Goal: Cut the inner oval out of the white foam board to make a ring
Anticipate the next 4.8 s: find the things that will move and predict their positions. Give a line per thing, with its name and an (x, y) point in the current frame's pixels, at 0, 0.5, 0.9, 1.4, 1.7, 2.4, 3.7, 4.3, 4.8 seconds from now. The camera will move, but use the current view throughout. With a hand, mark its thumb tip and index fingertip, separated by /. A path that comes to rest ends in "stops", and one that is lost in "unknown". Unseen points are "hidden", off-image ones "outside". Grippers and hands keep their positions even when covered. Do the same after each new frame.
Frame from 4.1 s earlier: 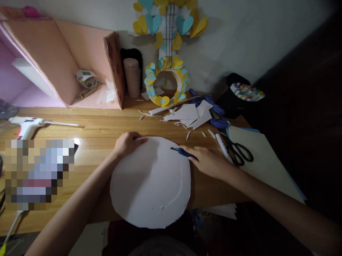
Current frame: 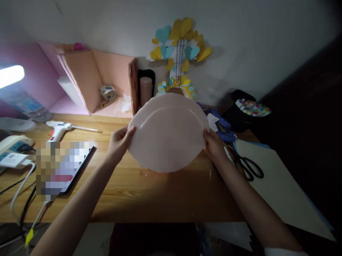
white foam board ring: (168, 132) (167, 141) (169, 140) (169, 137) (169, 133) (166, 136) (170, 132) (164, 150) (162, 148)
blue utility knife: (218, 163) (218, 163) (218, 163) (218, 163) (218, 163) (218, 163) (218, 163) (216, 159) (189, 175)
left hand: (137, 128)/(133, 141) (136, 135)/(137, 145) (142, 138)/(146, 143) (144, 141)/(150, 145) (154, 148)/(158, 148) (165, 160)/(162, 150) (163, 158)/(162, 147) (150, 154)/(152, 148) (147, 145)/(148, 148)
right hand: (203, 130)/(198, 127) (196, 144)/(191, 143) (197, 144)/(193, 143) (197, 146)/(192, 144) (196, 146)/(192, 145) (187, 149)/(185, 147) (182, 157)/(183, 144) (208, 160)/(218, 153) (194, 182)/(188, 169)

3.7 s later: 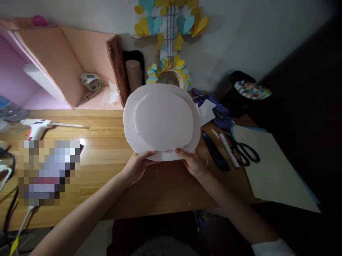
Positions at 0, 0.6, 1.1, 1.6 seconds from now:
white foam board ring: (162, 122) (157, 142) stops
blue utility knife: (215, 151) (212, 147) (183, 167) (171, 171)
left hand: (156, 151)/(155, 139) (141, 148)/(144, 141) (138, 138)/(140, 141) (138, 139)/(139, 145)
right hand: (176, 149)/(178, 135) (204, 149)/(215, 141) (189, 174)/(183, 161) (179, 179)/(170, 163)

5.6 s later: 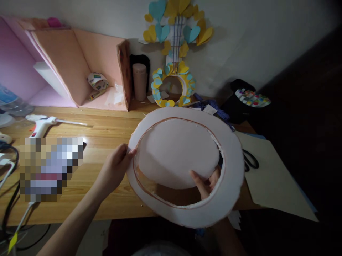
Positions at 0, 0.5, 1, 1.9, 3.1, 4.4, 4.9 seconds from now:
white foam board ring: (185, 166) (174, 168) (164, 156) (134, 149) (163, 152) (171, 150) (160, 142)
white foam oval cutout: (178, 154) (176, 154) (187, 143) (203, 128) (194, 131) stops
left hand: (134, 149)/(127, 160) (136, 148)/(134, 156) (118, 134)/(118, 143) (94, 143)/(95, 147) (125, 148)/(133, 152) (135, 159)/(141, 168) (122, 158)/(127, 168)
right hand: (193, 170)/(205, 155) (188, 167)/(197, 154) unknown

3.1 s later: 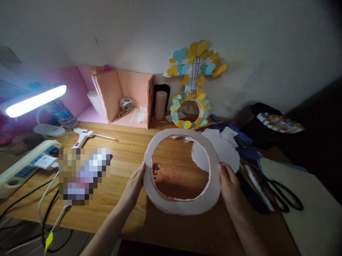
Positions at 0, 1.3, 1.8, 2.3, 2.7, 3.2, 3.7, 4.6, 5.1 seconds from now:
white foam board ring: (182, 171) (192, 171) (181, 162) (184, 164) (188, 166) (177, 162) (177, 173) (173, 182) (166, 214)
small white foam scrap: hidden hidden (174, 162) (166, 167) (161, 171) (154, 176) stops
left hand: (149, 164)/(154, 169) (158, 176)/(161, 186) (146, 173)/(149, 184) (150, 173)/(152, 182) (153, 174)/(156, 184) (143, 169)/(145, 181) (142, 170)/(148, 177) (141, 175)/(147, 169) (142, 190)/(143, 186)
right hand: (219, 165)/(215, 166) (165, 179)/(168, 181) (171, 174)/(173, 175) (158, 180)/(157, 178) (160, 179)/(161, 180) (184, 161)/(185, 160) (211, 165)/(215, 159) (193, 219)/(177, 207) (186, 169)/(185, 167)

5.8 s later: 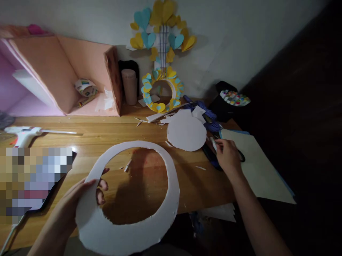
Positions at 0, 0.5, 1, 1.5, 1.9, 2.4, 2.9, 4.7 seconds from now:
white foam board ring: (128, 197) (149, 185) (149, 185) (149, 184) (148, 184) (149, 184) (147, 184) hidden
black scissors: (239, 155) (228, 148) (239, 153) (184, 154) (182, 151) (182, 150) (180, 149) (178, 158)
left hand: (101, 180)/(107, 175) (147, 161)/(148, 155) (164, 147)/(163, 150) (165, 146)/(165, 149) (163, 142)/(163, 145) (162, 140)/(162, 141) (162, 140)/(162, 142) unknown
right hand: (214, 145)/(212, 143) (225, 153)/(227, 148) (231, 155)/(236, 155) (186, 162)/(189, 155) (186, 156)/(187, 150) (185, 154)/(186, 149) (186, 156)/(185, 147) (176, 164)/(179, 150)

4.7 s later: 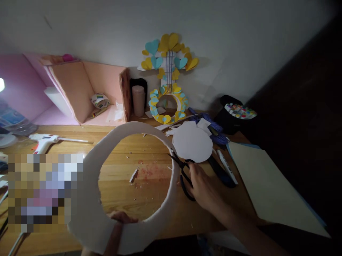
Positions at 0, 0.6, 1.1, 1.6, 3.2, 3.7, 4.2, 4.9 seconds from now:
white foam board ring: hidden hidden (128, 194) (130, 192) (151, 193) (152, 195) stops
black scissors: (183, 171) (185, 173) (186, 178) (189, 173) (193, 171) (192, 167) (184, 163) (192, 165)
right hand: (182, 177)/(185, 163) (189, 180)/(189, 168) (188, 181)/(191, 178) (194, 181)/(194, 172) (196, 181)/(196, 170) (197, 175)/(198, 167) (188, 168)/(189, 160) (195, 172)/(198, 164)

